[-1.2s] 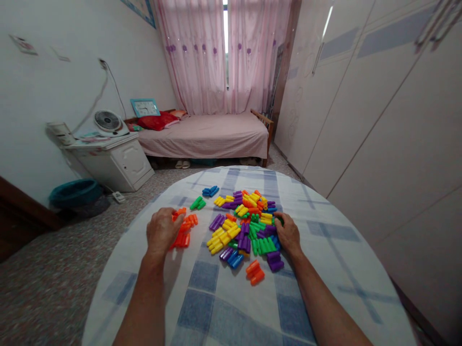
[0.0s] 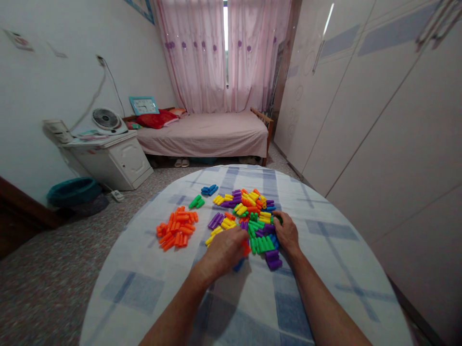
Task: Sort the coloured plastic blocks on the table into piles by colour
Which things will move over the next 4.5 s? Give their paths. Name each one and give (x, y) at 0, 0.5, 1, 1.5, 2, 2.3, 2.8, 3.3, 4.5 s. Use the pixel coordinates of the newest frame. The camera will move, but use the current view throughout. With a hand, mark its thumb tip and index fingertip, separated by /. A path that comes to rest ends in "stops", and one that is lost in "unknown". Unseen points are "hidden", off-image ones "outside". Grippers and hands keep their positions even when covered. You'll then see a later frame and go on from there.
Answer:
orange plastic block: (246, 248) (174, 217) hidden hidden hidden hidden hidden hidden hidden
orange plastic block: (230, 216) (230, 216) (230, 216) (233, 220) (235, 217) (234, 218) (200, 199) (175, 212) hidden
left hand: (241, 245)/(246, 244) (172, 216)/(173, 211) (234, 225)/(234, 214) (237, 225)/(237, 221) (238, 226)/(241, 222) (238, 226)/(240, 226) (207, 208)/(207, 206) (179, 214)/(175, 219) (216, 213)/(222, 214)

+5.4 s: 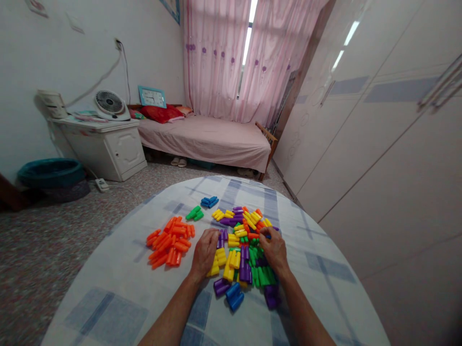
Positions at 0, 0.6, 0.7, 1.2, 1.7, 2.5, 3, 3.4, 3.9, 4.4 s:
orange plastic block: (253, 235) (271, 228) (284, 227) (297, 241) (305, 241) stops
orange plastic block: hidden hidden (262, 231) (262, 231) (262, 231) (290, 239) (296, 242) (303, 245) stops
orange plastic block: hidden hidden hidden hidden hidden (244, 244) (244, 244) (244, 244) (245, 246) (276, 234)
right hand: (261, 234)/(259, 233) (271, 232)/(269, 229) (284, 230)/(281, 227) (297, 239)/(296, 233) (261, 239)/(259, 232) (290, 240)/(289, 232) (279, 235)/(277, 231) (247, 244)/(248, 240) (244, 248)/(248, 242) (280, 231)/(276, 230)

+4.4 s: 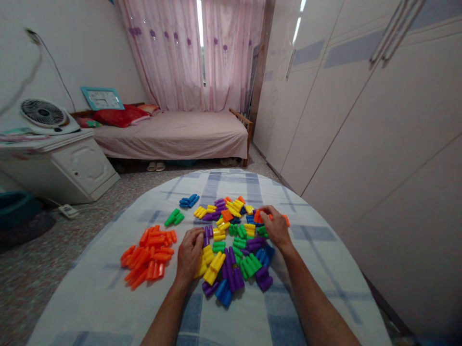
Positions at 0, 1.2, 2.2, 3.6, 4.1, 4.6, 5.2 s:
orange plastic block: (258, 217) (291, 221) (291, 221) hidden hidden hidden hidden
orange plastic block: (227, 215) (227, 215) (226, 216) (290, 217) (299, 226) stops
orange plastic block: (240, 200) (240, 200) (240, 200) (240, 200) (240, 200) (239, 199) (259, 201)
right hand: (262, 213)/(259, 213) (244, 222)/(241, 212) (225, 241)/(220, 225) (292, 214)/(290, 212) (268, 207)/(267, 201) (239, 200)/(238, 200) (262, 204)/(262, 201)

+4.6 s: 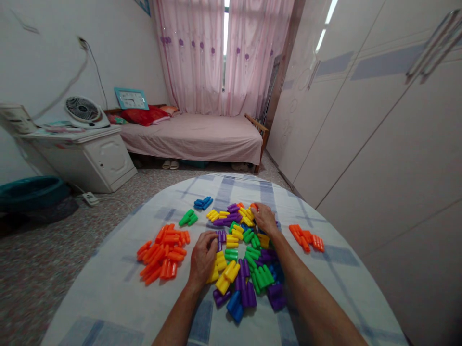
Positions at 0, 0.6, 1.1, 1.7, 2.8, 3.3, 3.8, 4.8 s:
orange plastic block: (254, 207) (278, 213) (307, 229) (309, 230) hidden hidden hidden hidden
orange plastic block: (240, 206) (240, 206) (240, 206) (241, 207) (315, 235) hidden hidden hidden
left hand: (216, 239)/(221, 238) (216, 240)/(220, 238) (217, 240)/(220, 238) (216, 240)/(221, 238) (216, 240)/(219, 238) (216, 240)/(219, 238) (215, 241)/(220, 238) (218, 275)/(222, 260)
right hand: (254, 208)/(252, 207) (280, 215)/(279, 213) (305, 227)/(305, 224) (244, 206)/(240, 199) (315, 236)/(313, 229) (308, 238)/(304, 229) (284, 244)/(279, 237) (281, 245)/(275, 236)

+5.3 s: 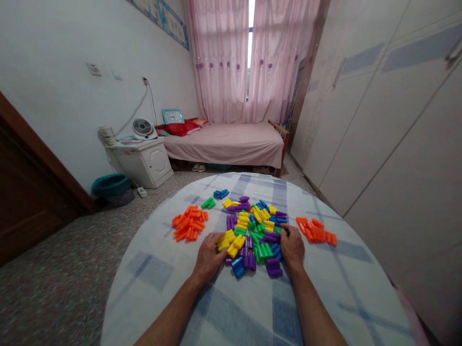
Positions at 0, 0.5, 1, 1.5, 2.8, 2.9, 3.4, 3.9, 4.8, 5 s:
yellow plastic blocks: (226, 240) (220, 238) (218, 239) (201, 260) (218, 249) (221, 241) (221, 250) (221, 253) (226, 244) (228, 243)
left hand: (225, 249)/(227, 236) (222, 244)/(220, 234) (219, 244)/(218, 235) (200, 270)/(203, 257) (225, 246)/(226, 239) (227, 240)/(230, 234) (226, 249)/(229, 246) (225, 251)/(228, 248) (224, 232)/(227, 230) (224, 232)/(228, 230)
right hand: (284, 231)/(280, 225) (284, 231)/(280, 225) (284, 231)/(280, 225) (283, 231)/(280, 226) (283, 231)/(279, 226) (283, 231)/(279, 226) (283, 231)/(279, 226) (283, 231)/(279, 226) (308, 230)/(329, 227) (307, 225)/(329, 222)

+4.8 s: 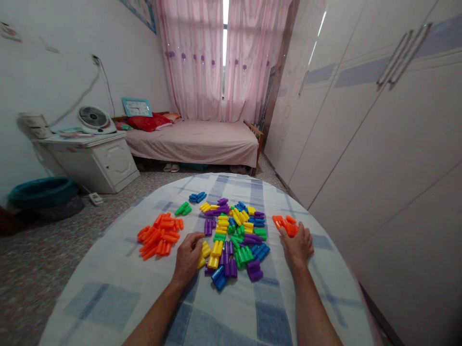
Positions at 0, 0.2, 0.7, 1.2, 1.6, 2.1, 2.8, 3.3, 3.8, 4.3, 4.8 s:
bunch of orange plastic blocks: (287, 226) (286, 223) (274, 219) (277, 223) (280, 226) (269, 227) (267, 218) (229, 233) stops
purple plastic block: (252, 239) (252, 239) (252, 239) (252, 239) (252, 239) (252, 239) (252, 239) (252, 239) (250, 237) (290, 223) (288, 226)
right hand: (282, 227)/(300, 222) (282, 223)/(299, 218) (273, 221)/(275, 215) (275, 223)/(279, 215) (281, 225)/(284, 218) (267, 229)/(268, 221) (261, 215)/(262, 210) (259, 224)/(258, 221) (251, 243)/(249, 234) (286, 224)/(290, 220) (276, 223)/(279, 214)

